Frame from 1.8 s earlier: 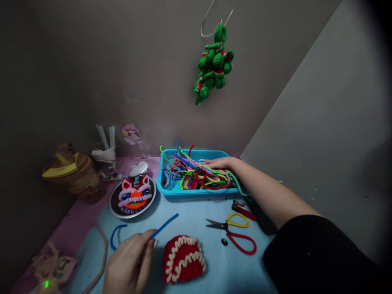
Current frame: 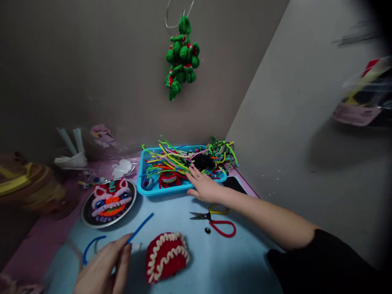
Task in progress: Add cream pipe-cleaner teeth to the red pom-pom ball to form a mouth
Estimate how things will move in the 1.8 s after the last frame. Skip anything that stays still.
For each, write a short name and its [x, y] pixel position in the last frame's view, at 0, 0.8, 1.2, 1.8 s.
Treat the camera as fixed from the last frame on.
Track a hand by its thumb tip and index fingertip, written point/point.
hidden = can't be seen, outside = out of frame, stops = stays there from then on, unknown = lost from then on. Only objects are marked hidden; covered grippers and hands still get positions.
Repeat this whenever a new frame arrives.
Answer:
bundle of multicolored pipe cleaners: [185, 160] [185, 160] [180, 166] [180, 165]
right hand: [187, 193]/[186, 174] [169, 179]/[170, 164] [167, 207]/[165, 183] [195, 175]/[192, 165]

